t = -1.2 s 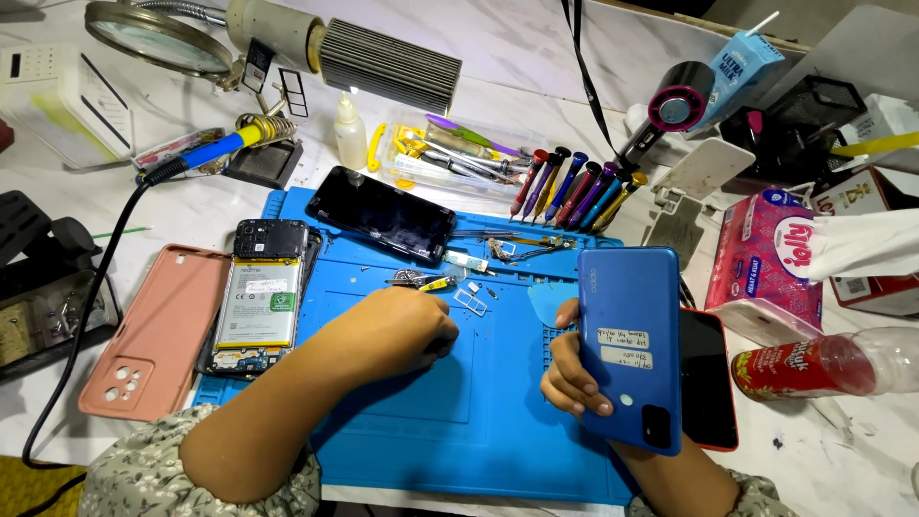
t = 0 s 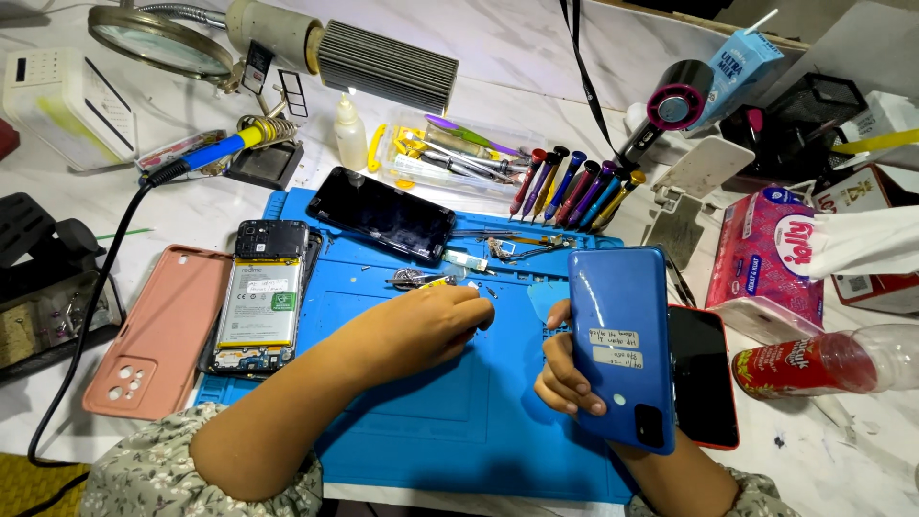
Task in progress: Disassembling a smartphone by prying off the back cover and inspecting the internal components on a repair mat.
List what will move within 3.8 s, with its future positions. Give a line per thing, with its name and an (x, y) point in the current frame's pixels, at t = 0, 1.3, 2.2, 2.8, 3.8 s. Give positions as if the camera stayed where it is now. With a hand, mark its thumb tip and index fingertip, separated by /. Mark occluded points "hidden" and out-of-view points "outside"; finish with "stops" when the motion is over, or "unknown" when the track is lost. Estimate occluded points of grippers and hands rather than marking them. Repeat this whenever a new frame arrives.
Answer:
blue smartphone with white labels: (622, 348) (617, 349) (611, 349) (607, 343) (588, 350)
left hand: (465, 335)/(475, 332) (479, 354)/(483, 353) (494, 358)/(485, 349) (475, 291)/(473, 294) (515, 357)/(494, 341)
right hand: (640, 320)/(555, 326) (634, 318)/(551, 328) (624, 320)/(547, 331) (620, 319)/(544, 328) (594, 321)/(546, 324)

